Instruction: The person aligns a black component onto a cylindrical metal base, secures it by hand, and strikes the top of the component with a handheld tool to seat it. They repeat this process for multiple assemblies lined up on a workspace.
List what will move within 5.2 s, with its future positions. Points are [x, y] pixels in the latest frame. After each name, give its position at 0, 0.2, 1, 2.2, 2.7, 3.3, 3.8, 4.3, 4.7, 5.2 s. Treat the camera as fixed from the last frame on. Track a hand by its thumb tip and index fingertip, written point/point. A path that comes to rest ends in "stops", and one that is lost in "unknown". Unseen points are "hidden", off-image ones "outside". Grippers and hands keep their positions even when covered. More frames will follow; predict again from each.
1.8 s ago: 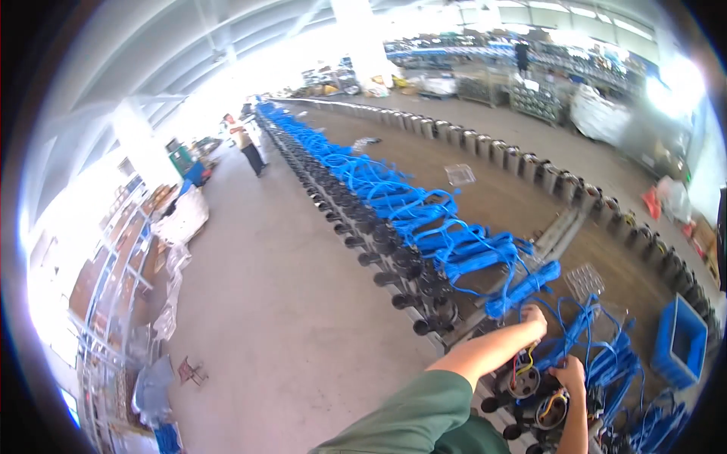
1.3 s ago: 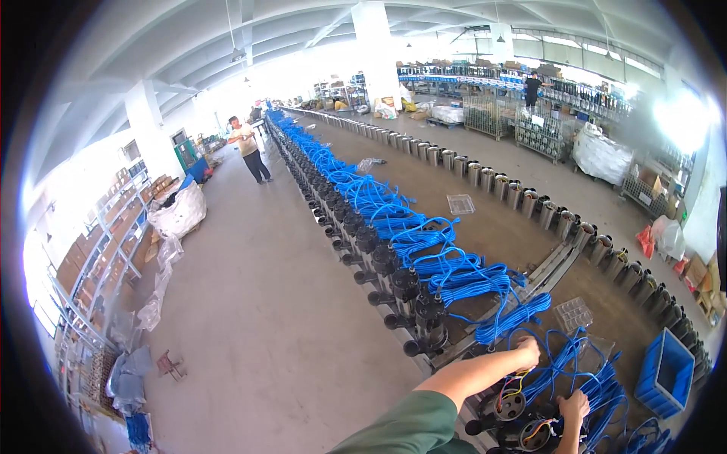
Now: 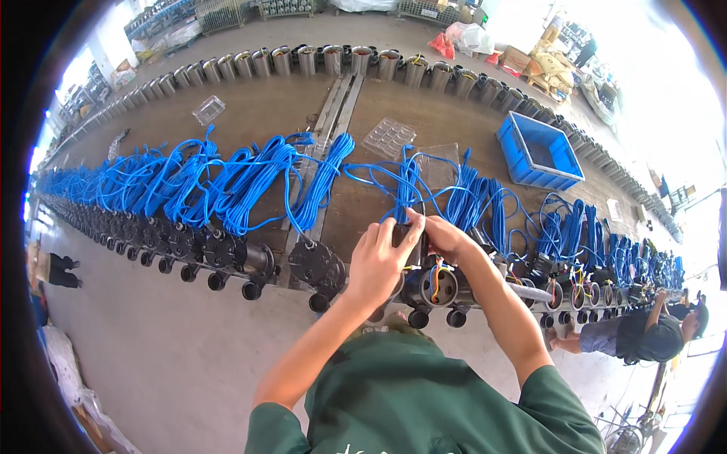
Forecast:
black pump cap with blue cable: [407, 241] [413, 237] [411, 263] [403, 266] [393, 274] [398, 271] [387, 279] [383, 275] [381, 284] [381, 283]
steel hammer: [523, 291] [523, 291] [523, 291] [523, 291] [523, 291] [523, 291] [523, 291] [523, 291] [502, 295] [477, 310]
left hand: [391, 259]/[408, 214] [399, 254]/[381, 223] [401, 281]/[384, 265] [391, 282]/[372, 252] [376, 287]/[367, 272] [376, 280]/[367, 266] [358, 280]/[368, 270] [389, 273]/[382, 257] [379, 278]/[378, 259] [379, 280]/[376, 259]
right hand: [409, 213]/[399, 235] [416, 220]/[398, 226] [415, 227]/[403, 238] [420, 225]/[408, 239] [404, 236]/[396, 247] [413, 234]/[402, 244] [387, 250]/[384, 253] [455, 246]/[446, 231] [517, 308]/[520, 284] [463, 322]/[468, 316]

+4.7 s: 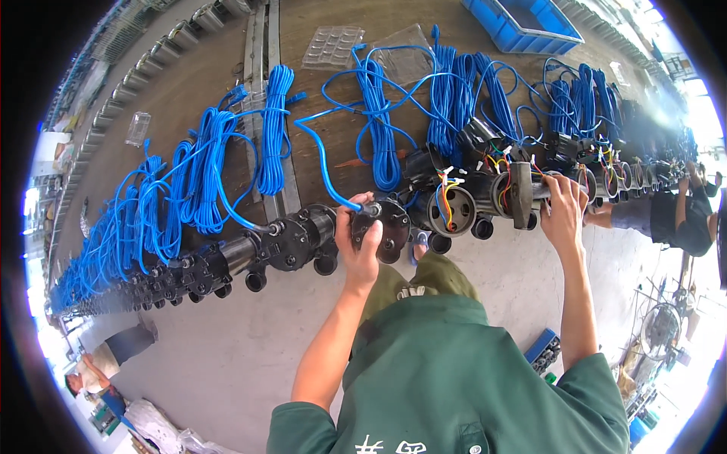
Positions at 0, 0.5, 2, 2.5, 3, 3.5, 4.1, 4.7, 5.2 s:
black pump cap with blue cable: [381, 227] [374, 215] [329, 279] [337, 276] [332, 283] [364, 256] [375, 224] [370, 225] [365, 229]
steel hammer: [529, 194] [507, 231] [449, 244] [444, 210] [394, 236] [451, 217] [469, 256] [449, 255] [439, 237]
left hand: [375, 223]/[366, 199] [377, 226]/[364, 199] [415, 241]/[370, 198] [416, 241]/[373, 198] [411, 246]/[371, 200] [403, 240]/[361, 197] [394, 245]/[389, 249] [398, 250]/[388, 243] [397, 252]/[383, 237]
right hand: [550, 208]/[548, 179] [493, 250]/[498, 239] [431, 269]/[438, 264] [458, 234]/[470, 238] [411, 267]/[426, 263] [449, 254]/[460, 262] [460, 280]/[469, 291] [444, 284]/[457, 288] [442, 256]/[448, 278]

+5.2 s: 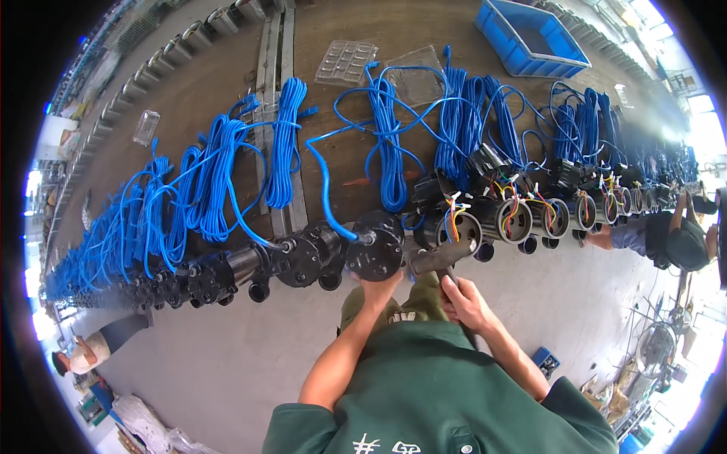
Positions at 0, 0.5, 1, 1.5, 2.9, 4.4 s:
black pump cap with blue cable: [428, 190] [428, 190] [428, 190] [428, 190] [421, 168] [486, 206]
steel hammer: [443, 261] [442, 269] [464, 273] [473, 273] [582, 216] [582, 219]
left hand: [399, 271]/[386, 256] [397, 275]/[384, 257] [395, 272]/[388, 262] [385, 297]/[373, 287] [407, 175]/[401, 160] [469, 234]/[462, 224]
right hand: [445, 280]/[450, 300] [446, 285]/[457, 303] [456, 297]/[467, 311] [462, 301]/[475, 311] [573, 204]/[572, 188] [481, 155]/[477, 168]

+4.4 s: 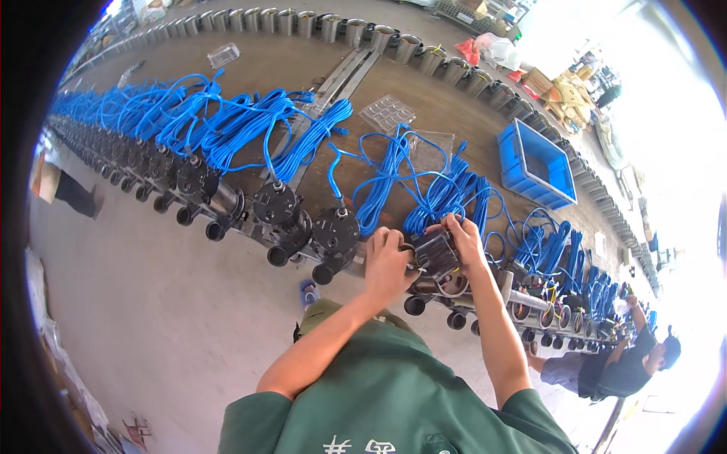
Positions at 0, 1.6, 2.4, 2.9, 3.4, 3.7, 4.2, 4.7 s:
black pump cap with blue cable: [435, 252] [432, 244] [438, 249] [432, 253] [428, 259] [423, 259] [406, 264] [394, 260]
left hand: [412, 271]/[410, 259] [426, 256]/[418, 253] [422, 265]/[417, 251] [416, 269]/[404, 250] [405, 272]/[402, 248] [401, 275]/[399, 248] [381, 265]/[388, 245] [398, 261]/[395, 237]
right hand: [448, 214]/[441, 224] [438, 204]/[433, 217] [446, 210]/[440, 221] [446, 211]/[440, 224] [444, 220]/[439, 232] [442, 220]/[435, 232] [422, 229]/[418, 234] [395, 239]/[399, 237]

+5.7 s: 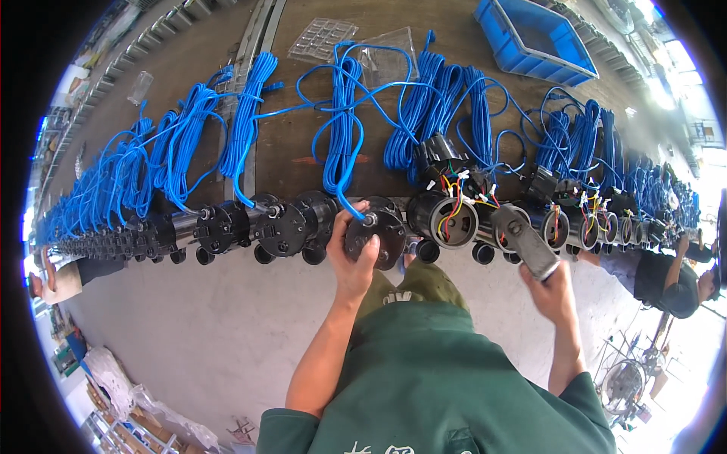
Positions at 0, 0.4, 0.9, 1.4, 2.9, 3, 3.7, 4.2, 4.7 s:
black pump cap with blue cable: [375, 238] [372, 244] [343, 264] [347, 258] [376, 225] stops
steel hammer: [525, 243] [494, 247] [495, 274] [485, 232] [438, 310] [420, 304] [447, 292] [477, 301] [559, 231]
left hand: [373, 239]/[365, 209] [374, 239]/[365, 210] [408, 253]/[365, 201] [411, 252]/[372, 203] [393, 252]/[379, 230] [393, 256]/[382, 236] [391, 251]/[383, 238] [379, 276]/[370, 275] [426, 163]/[424, 130]
right hand: [519, 267]/[525, 253] [463, 280]/[465, 263] [444, 297]/[442, 275] [457, 268]/[469, 264] [444, 312]/[452, 305] [437, 314]/[446, 307] [443, 311]/[450, 313] [472, 316]/[480, 320] [563, 248]/[578, 240]

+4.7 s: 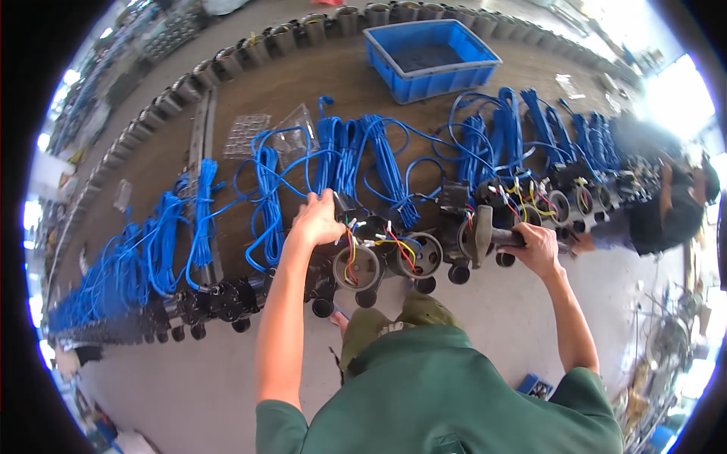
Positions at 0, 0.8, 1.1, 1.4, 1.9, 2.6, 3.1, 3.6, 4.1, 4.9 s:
black pump cap with blue cable: [344, 211] [342, 215] [366, 211] [380, 229] [373, 238] [392, 251] [388, 261] [382, 237] [380, 233] [377, 244]
steel hammer: [491, 236] [510, 224] stops
left hand: [336, 222]/[329, 194] [337, 222]/[359, 217] [339, 228]/[363, 239] [352, 248]/[365, 256] [367, 261]/[376, 263] [359, 266]/[369, 258] [376, 289]/[381, 273] [369, 263]/[364, 256] [368, 266]/[360, 257] [380, 271]/[345, 249]
right hand: [502, 252]/[517, 236] [338, 183]/[313, 199] [348, 174]/[342, 203] [356, 202]/[352, 221] [351, 213]/[347, 227] [360, 245]/[358, 255] [356, 261]/[361, 261] [351, 222]/[355, 232] [356, 203]/[361, 220] [354, 216]/[365, 220]

